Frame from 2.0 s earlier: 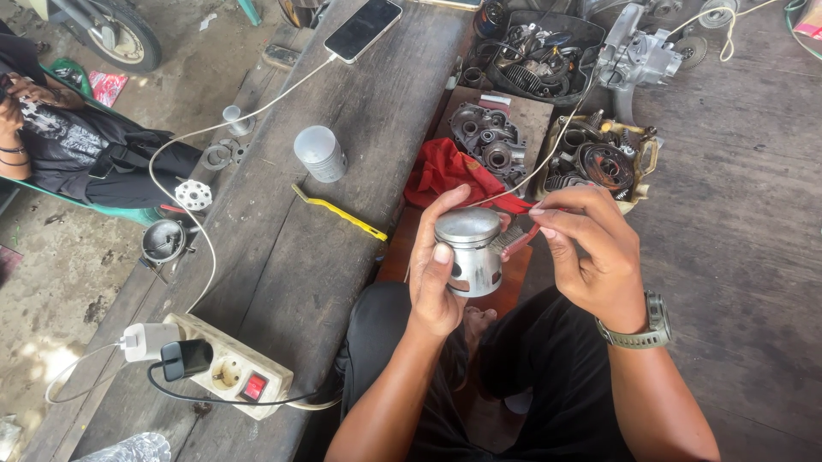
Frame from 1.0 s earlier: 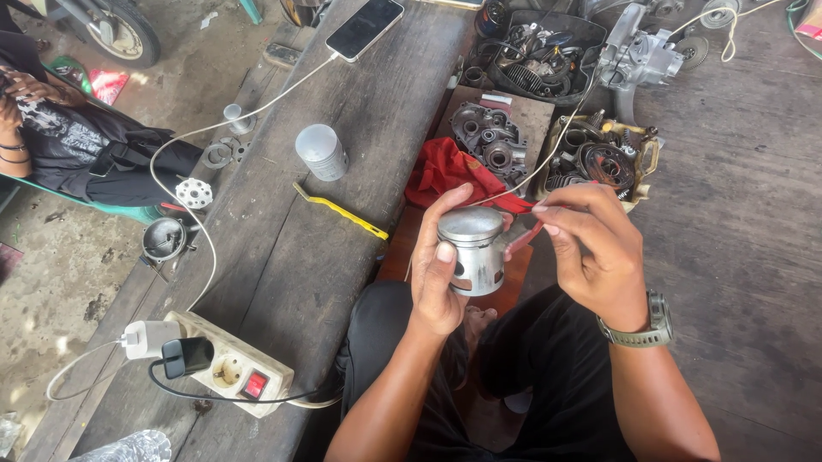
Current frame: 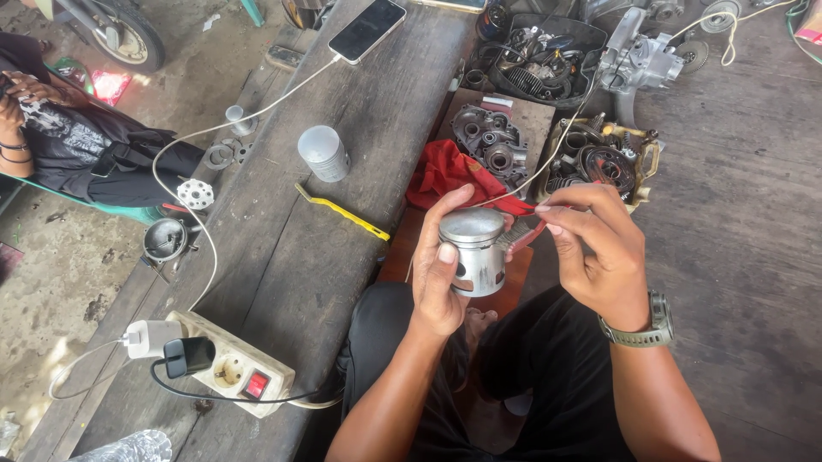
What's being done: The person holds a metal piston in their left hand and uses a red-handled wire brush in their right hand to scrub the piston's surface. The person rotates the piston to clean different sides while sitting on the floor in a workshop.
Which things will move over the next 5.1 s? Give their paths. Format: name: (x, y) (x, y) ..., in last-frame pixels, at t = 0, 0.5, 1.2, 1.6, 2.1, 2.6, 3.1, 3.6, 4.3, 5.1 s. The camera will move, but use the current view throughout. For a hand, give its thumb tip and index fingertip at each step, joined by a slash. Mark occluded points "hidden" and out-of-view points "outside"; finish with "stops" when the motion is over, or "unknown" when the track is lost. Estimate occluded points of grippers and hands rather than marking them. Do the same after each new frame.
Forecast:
red-handled wire brush: (537, 230) (527, 246) (529, 243) (534, 235) (539, 231) (530, 244) (543, 225) (533, 244) stops
right hand: (555, 215)/(535, 212) (541, 229)/(521, 227) (544, 229)/(524, 226) (554, 217)/(531, 215) (559, 216)/(536, 213) (544, 230)/(524, 228) (565, 209)/(542, 208) (547, 229)/(527, 226) stops

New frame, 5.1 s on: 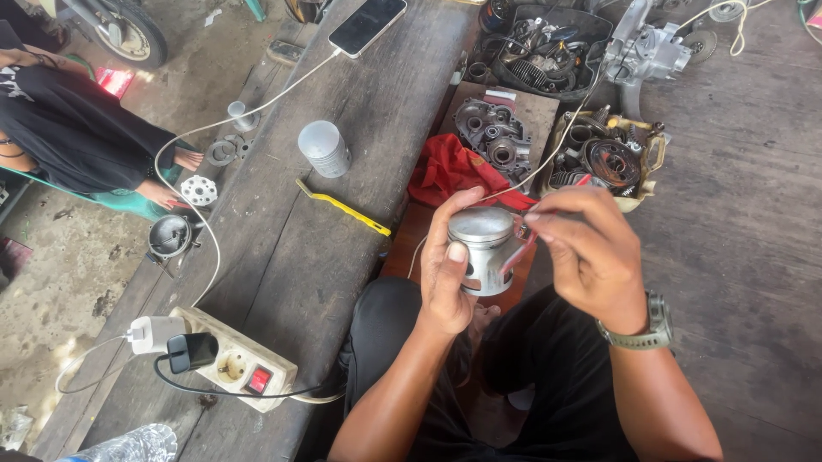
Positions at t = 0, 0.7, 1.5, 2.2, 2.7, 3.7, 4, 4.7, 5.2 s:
silver metal piston: (483, 250) (485, 250) (479, 251) (479, 251) (481, 251) (459, 252) (476, 245) (475, 250) (484, 250)
red-handled wire brush: (530, 241) (529, 245) (545, 224) (544, 223) (527, 244) (558, 210) (558, 208) (544, 218) (533, 238)
left hand: (451, 247)/(466, 189) (455, 247)/(470, 190) (458, 255)/(474, 192) (455, 254)/(472, 191) (451, 246)/(471, 189) (418, 244)/(478, 197) (445, 233)/(492, 183) (450, 238)/(490, 185) (457, 245)/(500, 189)
right hand: (544, 223)/(521, 221) (548, 224)/(524, 222) (565, 204)/(541, 204) (567, 204)/(543, 204) (545, 227)/(519, 225) (575, 204)/(563, 196) (575, 203)/(560, 194) (565, 208)/(546, 206) (549, 224)/(531, 223)

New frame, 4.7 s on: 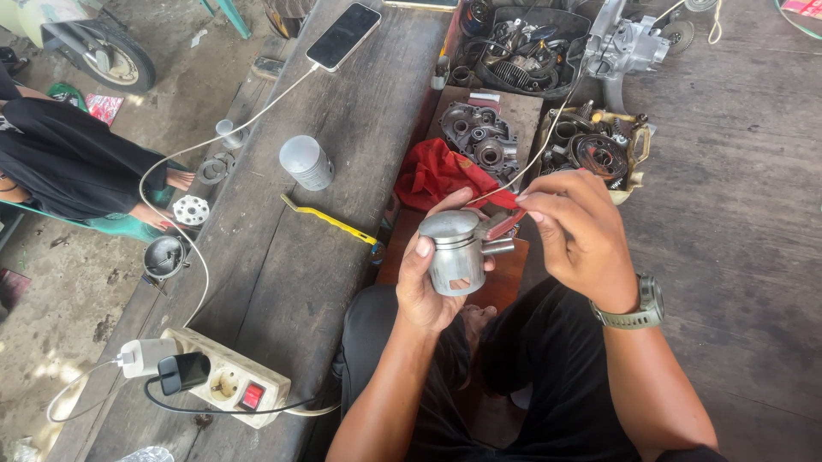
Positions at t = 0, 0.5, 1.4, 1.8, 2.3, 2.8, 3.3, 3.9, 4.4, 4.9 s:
silver metal piston: (453, 253) (462, 252) (471, 247) stops
red-handled wire brush: (518, 217) (508, 238) (525, 224) (524, 230) (531, 220) (527, 231) (531, 224) (525, 231) (533, 219) (525, 231)
left hand: (427, 243)/(465, 188) (434, 250)/(474, 192) (454, 241)/(474, 184) (454, 240)/(479, 188) (454, 246)/(475, 191) (461, 245)/(477, 189) (452, 240)/(482, 191) (450, 241)/(483, 190) (443, 243)/(478, 190) (450, 243)/(484, 193)
right hand: (538, 206)/(518, 206) (523, 223)/(505, 223) (537, 215)/(522, 208) (535, 221)/(521, 210) (538, 211)/(527, 203) (533, 222)/(523, 213) (537, 215)/(529, 205) (530, 220)/(520, 212) (542, 209)/(530, 201) (531, 222)/(521, 212)

